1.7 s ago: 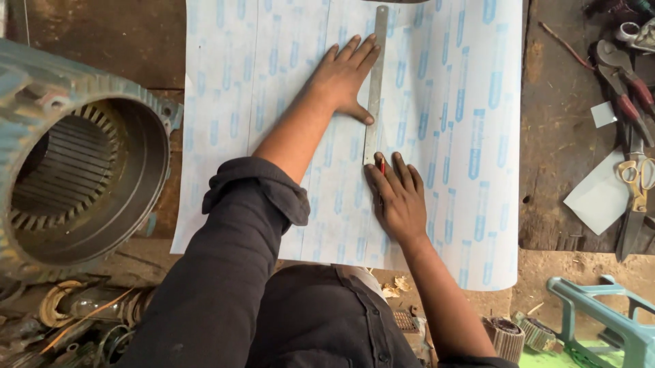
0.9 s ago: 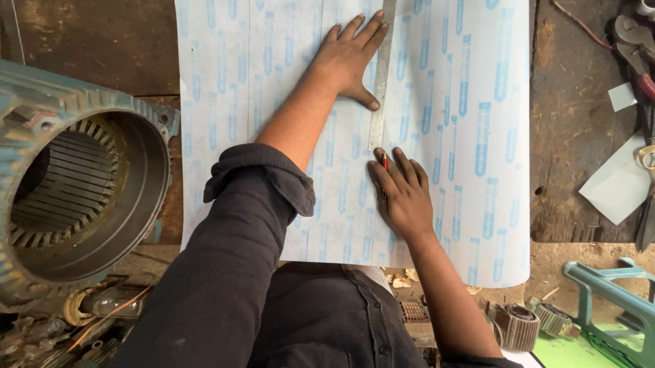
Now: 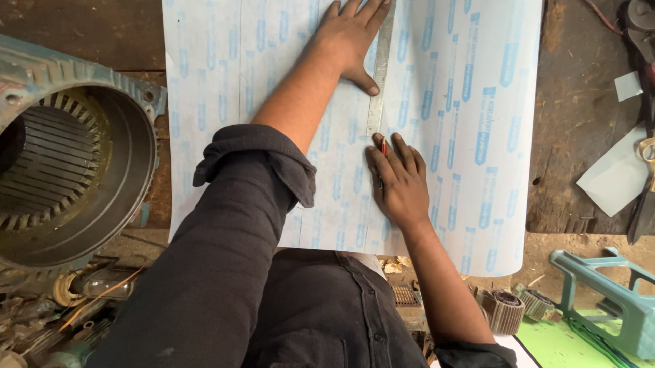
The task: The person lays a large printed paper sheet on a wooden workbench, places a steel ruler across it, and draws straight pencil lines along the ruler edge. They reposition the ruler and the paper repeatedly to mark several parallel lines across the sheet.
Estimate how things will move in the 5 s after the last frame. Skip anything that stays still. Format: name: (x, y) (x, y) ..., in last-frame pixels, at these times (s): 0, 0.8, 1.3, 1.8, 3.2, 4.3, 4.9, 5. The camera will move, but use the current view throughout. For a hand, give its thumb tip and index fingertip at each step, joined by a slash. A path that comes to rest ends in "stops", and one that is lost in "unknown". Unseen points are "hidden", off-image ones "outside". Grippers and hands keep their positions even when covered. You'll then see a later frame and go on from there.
steel ruler: (382, 55) (383, 55) (387, 61) (390, 54) (301, 6) stops
red pencil: (384, 153) (405, 111) (398, 135) outside (385, 190) (390, 174) (431, 194) (486, 175)
small translucent white strip: hidden hidden (225, 195) (225, 195) (245, 183) (331, 205) (320, 247) (320, 249)
left hand: (370, 93)/outside (371, 97)/outside (371, 103)/outside (370, 104)/(393, 11) (261, 181)/(249, 166) (331, 196)/(327, 178) (313, 230)/(322, 213) (310, 230)/(317, 221)
right hand: (376, 165)/(373, 147) (411, 111)/(406, 99) (390, 129)/(390, 115) outside (385, 190)/(383, 172) (388, 193)/(383, 176) (427, 183)/(422, 166) (484, 168)/(486, 150)

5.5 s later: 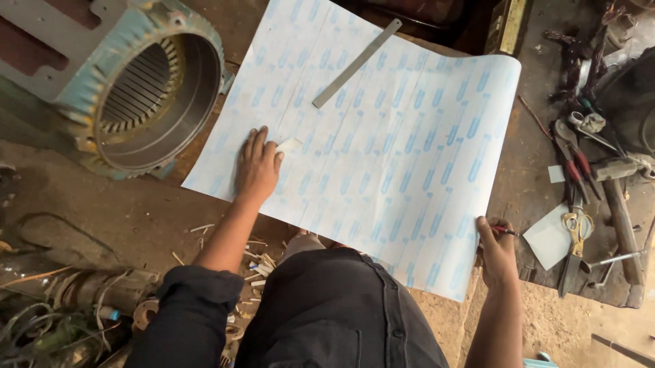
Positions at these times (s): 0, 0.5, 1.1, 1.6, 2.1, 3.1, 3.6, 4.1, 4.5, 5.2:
large white paper sheet with blue print: (362, 145) (335, 135) (363, 137) (361, 135) (366, 137) (377, 143) (374, 153) stops
steel ruler: (357, 63) (357, 63) (357, 63) (357, 63) (357, 63) (316, 76) (312, 82) stops
red pencil: (501, 231) (407, 190) (425, 215) (469, 299) (500, 301) (447, 186) (404, 186) (389, 191) (387, 196) (391, 199)
small translucent white strip: (283, 148) (285, 143) (267, 139) (284, 141) (330, 119) (296, 139) (346, 170) (385, 150) (408, 140) (417, 97)
left hand: (282, 155)/(273, 148) (281, 154)/(274, 146) (266, 152)/(256, 146) (281, 151)/(276, 143) (325, 124)/(321, 121) (292, 146)/(288, 135) (340, 172)/(337, 165) (374, 144)/(386, 139) (394, 147)/(401, 131) (415, 92)/(418, 90)
right hand: (484, 218)/(487, 221) (371, 195)/(401, 181) (409, 207)/(426, 201) (491, 288)/(496, 285) (499, 278)/(504, 282) (442, 182)/(450, 175) (396, 190)/(394, 187) (383, 205)/(383, 196) (387, 209)/(384, 199) (389, 209)/(385, 200)

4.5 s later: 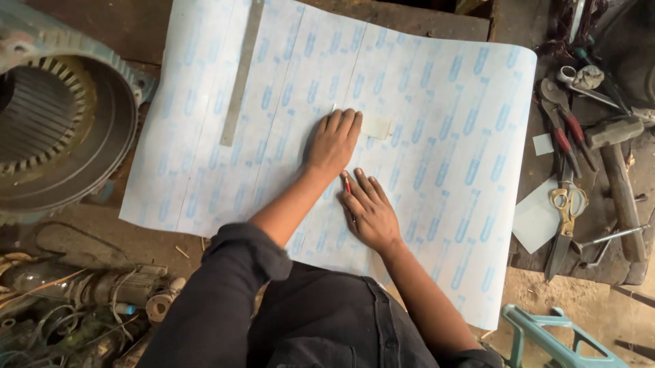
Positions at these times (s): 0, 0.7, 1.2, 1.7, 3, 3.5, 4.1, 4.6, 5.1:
red pencil: (347, 190) (352, 192) (351, 191) (351, 192) (448, 63) (444, 61) (403, 212) (410, 204) (409, 203)
small translucent white strip: (364, 124) (367, 75) (392, 62) (399, 47) (407, 54) (405, 53) (379, 127) (375, 143) (374, 150)
left hand: (353, 132)/(358, 113) (366, 65)/(369, 63) (376, 82)/(382, 60) (396, 69)/(392, 42) (398, 67)/(428, 44) (399, 66)/(429, 40) (365, 143)/(376, 118) (367, 168)/(368, 141) (364, 174)/(368, 147)
right hand: (347, 205)/(343, 194) (350, 204)/(344, 195) (352, 207)/(344, 194) (352, 208)/(344, 193) (442, 55)/(439, 51) (438, 51)/(434, 51) (396, 205)/(395, 196) (406, 200)/(403, 190) (405, 199)/(402, 189)

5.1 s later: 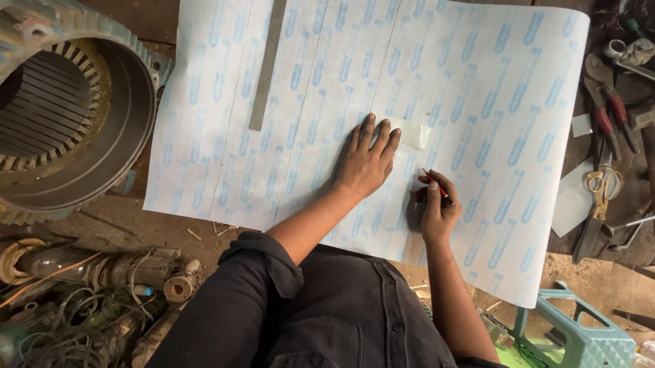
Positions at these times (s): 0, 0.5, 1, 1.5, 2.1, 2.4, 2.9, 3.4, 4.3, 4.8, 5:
red pencil: (438, 187) (449, 153) (447, 151) (431, 189) (442, 141) (442, 142) (450, 186) (448, 187) (435, 213) (433, 213) (443, 211)
small translucent white strip: (402, 132) (406, 133) (405, 134) (306, 96) (301, 89) (376, 198) (397, 208) (392, 209) (394, 211) (392, 211) (385, 210)
left hand: (391, 158)/(396, 130) (399, 149)/(424, 129) (399, 148)/(425, 128) (308, 113)/(298, 83) (303, 106)/(289, 78) (370, 213)/(362, 182) (388, 221)/(385, 191) (379, 224)/(379, 194) (390, 223)/(411, 193) (391, 226)/(409, 194) (388, 218)/(389, 183)
right hand: (435, 183)/(430, 173) (446, 149)/(442, 142) (441, 145)/(438, 140) (425, 185)/(423, 174) (435, 137)/(432, 127) (437, 139)/(433, 127) (445, 186)/(442, 175) (445, 186)/(441, 175) (425, 208)/(425, 202) (424, 209)/(422, 205) (431, 203)/(426, 198)

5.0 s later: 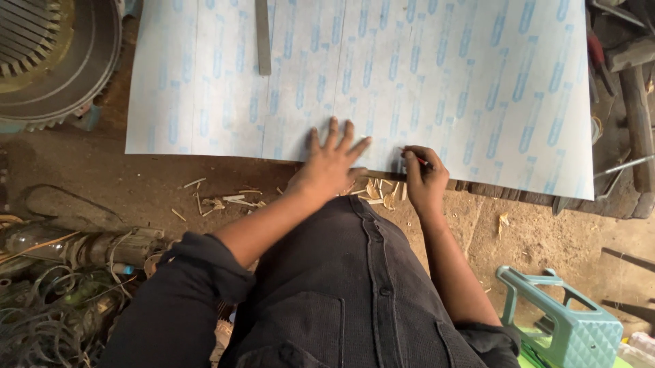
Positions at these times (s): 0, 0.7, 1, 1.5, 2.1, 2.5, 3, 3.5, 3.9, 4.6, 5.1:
steel ruler: (261, 9) (280, 0) (350, 91) (392, 102) (393, 96) (392, 96) (392, 96) (393, 96) (393, 95) (396, 95) (396, 101)
red pencil: (422, 162) (412, 143) (422, 143) (419, 132) (419, 130) (420, 130) (420, 142) (421, 136) (425, 150) (423, 171) (429, 22)
small translucent white strip: (360, 151) (253, 104) stops
left hand: (366, 168)/(367, 133) (290, 40)/(281, 6) (362, 120)/(353, 91) (393, 131)/(391, 77) (384, 141)/(395, 63) (384, 142)/(395, 65) (383, 142)/(394, 65) (383, 145)/(394, 64) (386, 145)/(397, 63) (386, 145)/(398, 64) (386, 146)/(400, 67)
right hand: (410, 153)/(405, 150) (411, 135)/(413, 124) (413, 138)/(417, 125) (386, 171)/(414, 127) (388, 173)/(413, 127) (387, 175)/(413, 126) (386, 173)/(417, 131) (387, 174)/(418, 130) (427, 147)/(418, 142) (407, 168)/(403, 162) (423, 29)/(422, 30)

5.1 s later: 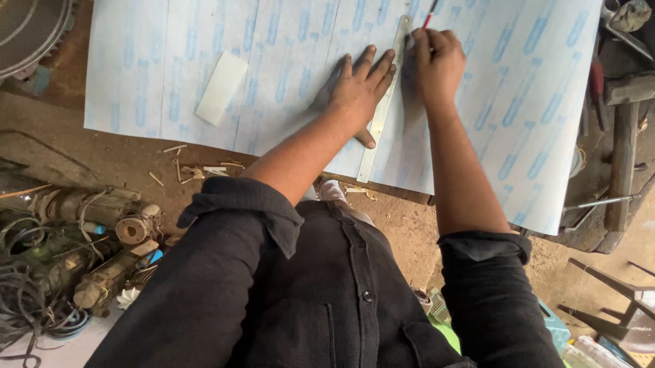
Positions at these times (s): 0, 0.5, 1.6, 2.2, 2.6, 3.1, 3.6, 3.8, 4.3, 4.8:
steel ruler: (385, 99) (385, 101) (356, 85) (401, 11) (396, 11) (385, 14) (394, 11) stops
red pencil: (428, 20) (433, 38) (407, 91) (376, 118) (372, 116) (356, 123) (359, 121) stops
left hand: (366, 147)/(392, 64) (367, 151)/(393, 68) (353, 117)/(366, 44) (391, 48)/outside (390, 44)/outside (371, 57)/outside (375, 57)/outside stops
right hand: (420, 28)/(419, 28) (420, 37)/(420, 41) (396, 100)/(395, 94) (366, 126)/(367, 119) (361, 127)/(361, 119) (344, 134)/(345, 125) (350, 132)/(350, 122) stops

